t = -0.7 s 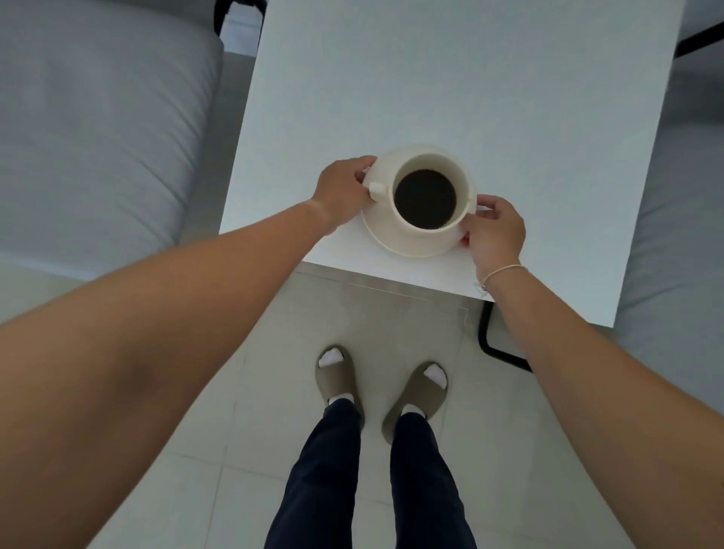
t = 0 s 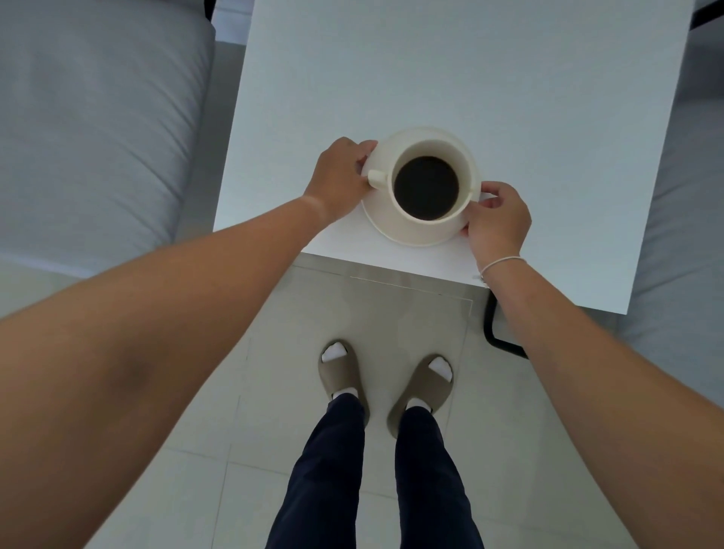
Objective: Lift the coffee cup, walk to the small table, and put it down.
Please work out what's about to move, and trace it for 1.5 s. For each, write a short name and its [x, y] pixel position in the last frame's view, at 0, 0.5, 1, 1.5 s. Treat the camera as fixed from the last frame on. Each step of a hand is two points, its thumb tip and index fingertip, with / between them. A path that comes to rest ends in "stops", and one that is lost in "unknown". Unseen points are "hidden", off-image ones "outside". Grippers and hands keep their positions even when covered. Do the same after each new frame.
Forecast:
left hand: [378, 172]/[377, 161] [374, 191]/[363, 147] [356, 213]/[344, 168] [354, 223]/[343, 176]
right hand: [465, 200]/[472, 187] [465, 209]/[480, 187] [469, 240]/[497, 209] [471, 243]/[497, 214]

